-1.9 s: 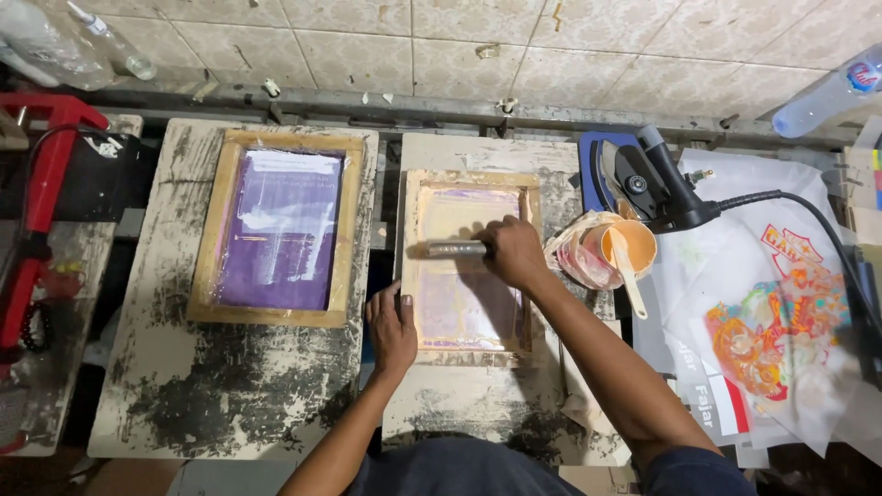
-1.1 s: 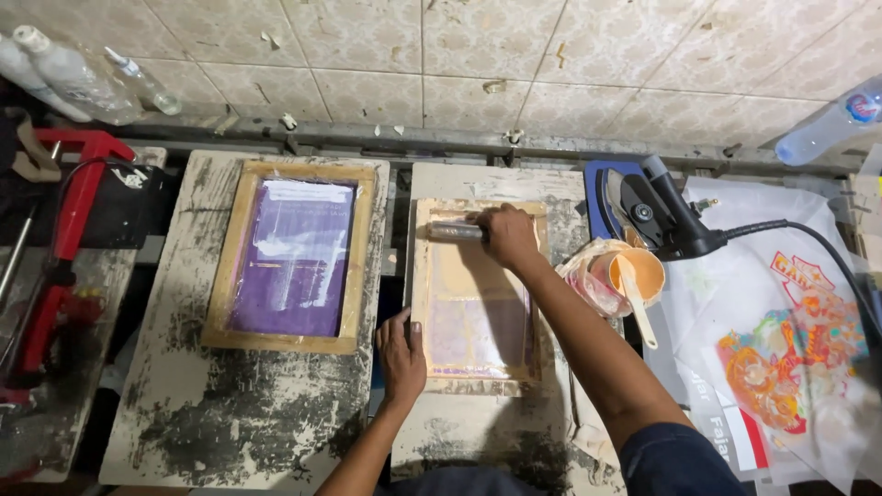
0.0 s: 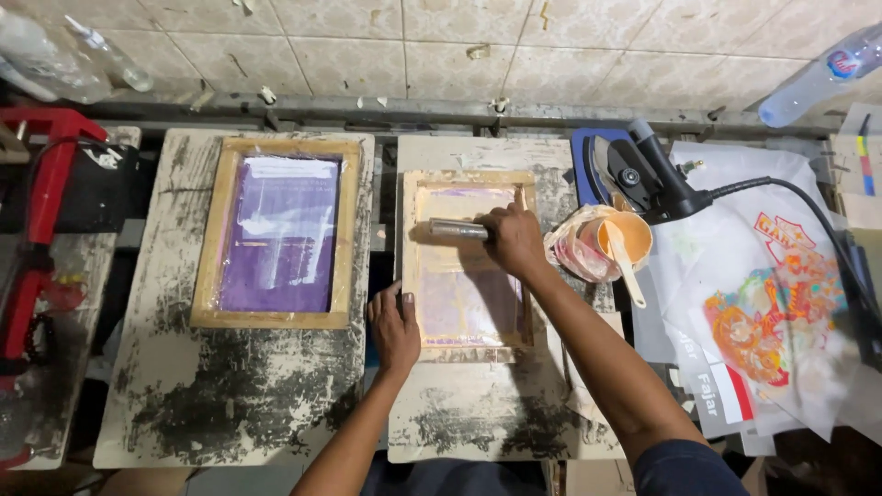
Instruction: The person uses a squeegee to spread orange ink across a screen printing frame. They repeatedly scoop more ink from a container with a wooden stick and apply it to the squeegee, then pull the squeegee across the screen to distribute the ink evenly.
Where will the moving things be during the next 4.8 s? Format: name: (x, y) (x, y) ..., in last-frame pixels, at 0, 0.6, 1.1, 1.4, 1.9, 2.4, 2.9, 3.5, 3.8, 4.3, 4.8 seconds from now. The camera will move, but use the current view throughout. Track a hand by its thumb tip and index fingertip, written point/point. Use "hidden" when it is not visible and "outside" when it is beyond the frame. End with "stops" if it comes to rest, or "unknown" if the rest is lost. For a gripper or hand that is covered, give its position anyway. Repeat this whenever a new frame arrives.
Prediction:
squeegee with dark metal handle: (463, 230) (461, 259) (463, 247) (460, 213) (468, 241) (470, 280) (465, 252) (467, 201) (469, 221) (463, 238) (460, 236)
left hand: (404, 288)/(401, 277) (403, 288)/(402, 277) (401, 288)/(402, 278) (402, 288)/(402, 279) (401, 290)/(401, 280) (402, 288)/(402, 279) (402, 284)/(404, 275) (411, 285)/(406, 272) (472, 266)/(470, 254) (452, 233)/(436, 230) (439, 219)/(421, 221)
right hand: (489, 240)/(484, 229) (491, 265)/(489, 258) (487, 254)/(483, 244) (485, 225)/(486, 219) (496, 265)/(492, 249) (485, 300)/(479, 281) (483, 266)/(478, 249) (496, 218)/(489, 201) (493, 235)/(485, 216) (572, 273)/(594, 246) (640, 279)/(644, 266)

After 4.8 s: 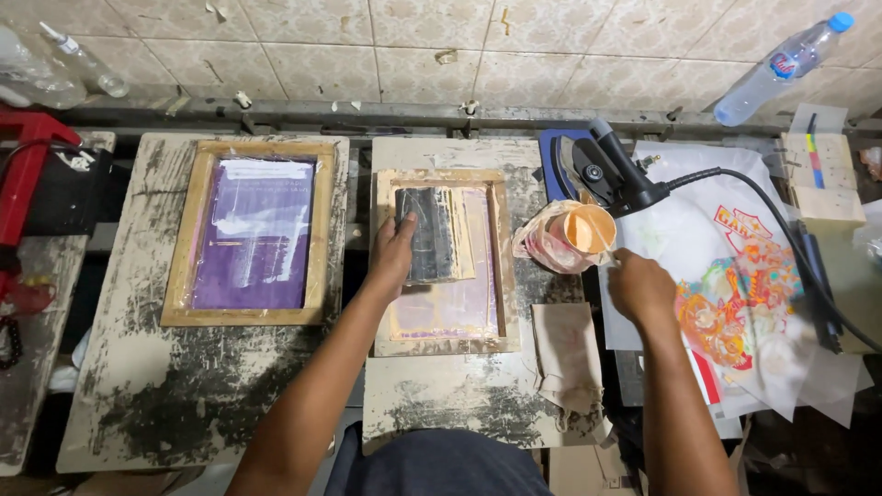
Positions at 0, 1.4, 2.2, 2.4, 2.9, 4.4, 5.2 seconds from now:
squeegee with dark metal handle: (433, 234) (436, 239) (422, 252) (421, 255) (401, 257) (401, 249) (400, 238)
flat wooden ink stick: (609, 251) (521, 298) (511, 252) (509, 236) (500, 233) (472, 253) (507, 261)
left hand: (411, 217)/(396, 222) (411, 217)/(406, 221) (396, 225)/(386, 225) (393, 229)/(382, 229) (375, 231)/(363, 234) (381, 226)/(355, 229) (385, 259)/(366, 228)
right hand: (611, 273)/(615, 261) (552, 308)/(542, 302) (545, 266)/(539, 259) (538, 250)/(534, 243) (520, 255)/(527, 244) (482, 299)/(481, 271) (523, 299)/(516, 281)

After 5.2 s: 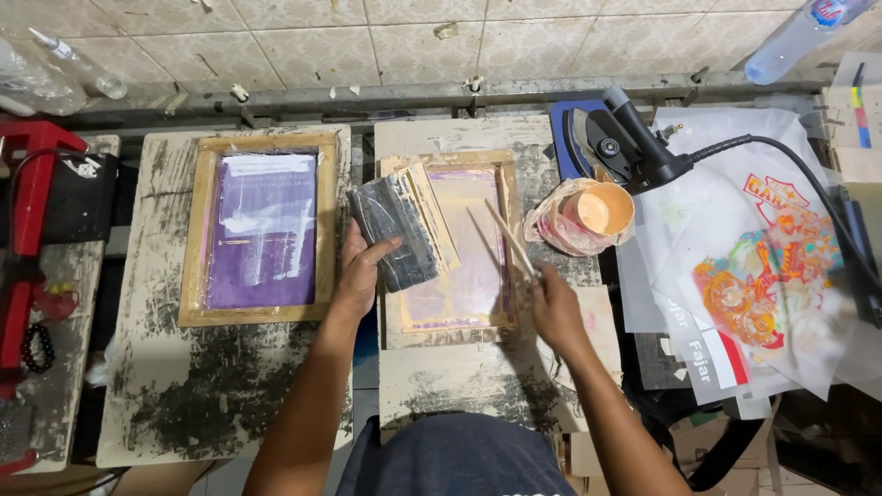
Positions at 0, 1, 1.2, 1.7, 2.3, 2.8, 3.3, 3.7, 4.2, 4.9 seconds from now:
squeegee with dark metal handle: (404, 226) (400, 217) (405, 238) (426, 245) (426, 241) (428, 250) (427, 259) (418, 263) (384, 241) (384, 244)
flat wooden ink stick: (515, 245) (489, 274) (530, 261) (540, 265) (540, 288) (540, 271) (539, 235) (532, 207) (496, 228) (465, 253)
left hand: (390, 249)/(369, 218) (414, 237)/(391, 210) (419, 248)/(392, 236) (428, 266)/(410, 249) (411, 247)/(419, 235) (403, 261)/(414, 262) (398, 275)/(416, 273) (404, 274)/(406, 280) (370, 248)/(359, 254) (366, 255)/(357, 254)
right hand: (533, 284)/(526, 265) (510, 319)/(503, 286) (548, 299)/(549, 281) (581, 285)/(566, 281) (586, 302)/(566, 288) (583, 284)/(566, 275) (578, 246)/(574, 252) (553, 217)/(554, 210) (516, 251)/(522, 234) (481, 278)/(472, 257)

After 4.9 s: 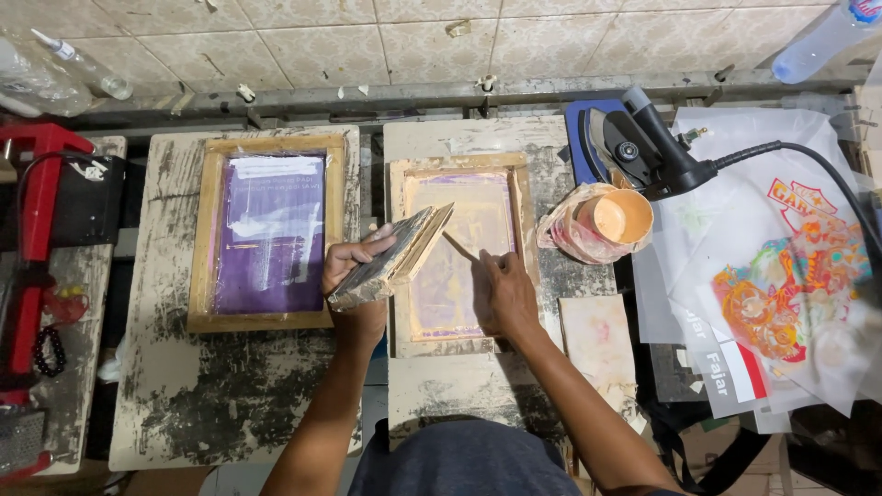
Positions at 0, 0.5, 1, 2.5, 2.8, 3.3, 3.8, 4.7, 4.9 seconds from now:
squeegee with dark metal handle: (391, 256) (393, 256) (389, 260) (396, 252) (418, 248) (446, 270) (481, 234) (479, 192) (463, 194)
flat wooden ink stick: (474, 258) (480, 248) (506, 262) (514, 296) (640, 242) (622, 239) stops
left hand: (373, 269)/(364, 265) (382, 280)/(369, 264) (383, 277)/(364, 265) (420, 256)/(381, 253) (432, 271)/(404, 257) (456, 266)/(431, 261) (458, 257)/(452, 255) (420, 258)/(406, 243) (419, 257)/(405, 243)
right hand: (490, 284)/(481, 262) (496, 295)/(490, 263) (525, 294)/(515, 286) (532, 343)/(525, 314) (640, 282)/(644, 258) (476, 335)/(490, 267) (482, 283)/(494, 261) (489, 216)/(490, 213) (484, 217)/(480, 205)

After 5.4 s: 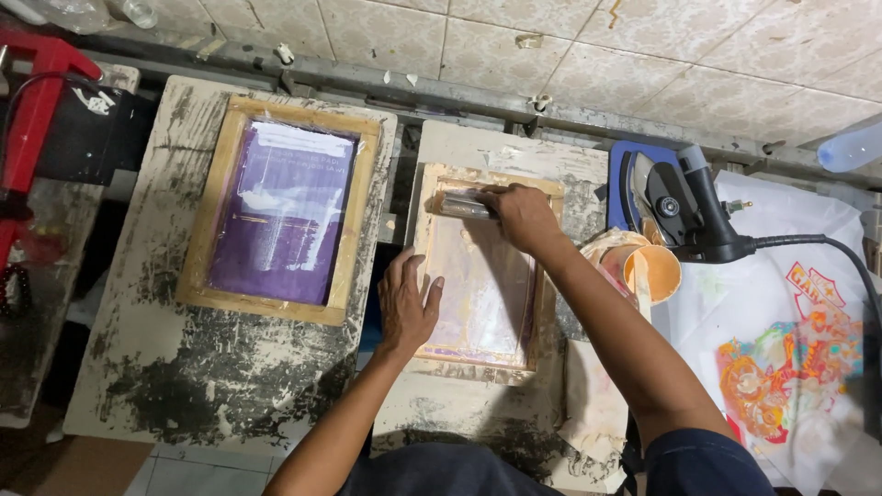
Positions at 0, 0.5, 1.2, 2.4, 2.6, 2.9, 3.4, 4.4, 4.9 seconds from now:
squeegee with dark metal handle: (471, 208) (475, 229) (482, 234) (481, 244) (476, 263) (485, 234) (475, 262) (468, 283) (474, 271)
left hand: (439, 278)/(426, 260) (434, 275)/(425, 260) (421, 273)/(421, 258) (423, 277)/(423, 262) (425, 277)/(425, 263) (426, 277)/(424, 263) (426, 275)/(422, 261) (429, 278)/(424, 262) (418, 275)/(422, 262)
right hand: (506, 224)/(495, 212) (501, 241)/(498, 236) (507, 260)/(506, 247) (502, 262)/(493, 248) (490, 271)/(484, 256) (505, 249)/(500, 237) (501, 276)/(503, 272) (493, 285)/(492, 281) (495, 280)/(484, 269)

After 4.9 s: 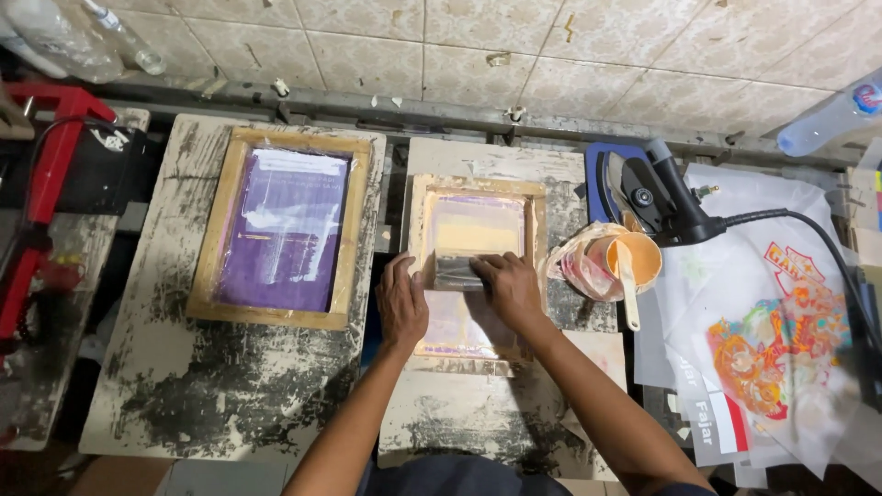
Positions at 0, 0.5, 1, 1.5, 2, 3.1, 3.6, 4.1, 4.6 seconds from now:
squeegee with dark metal handle: (466, 271) (464, 235) (466, 244) (470, 228) (467, 268) (467, 281) (468, 281) (467, 231) (470, 241)
right hand: (486, 279)/(475, 269) (487, 250)/(488, 243) (484, 252)/(477, 249) (490, 243)/(489, 237) (491, 278)/(492, 274) (496, 288)/(489, 283) (485, 283)/(477, 277) (488, 242)/(487, 235) (492, 257)/(484, 248)

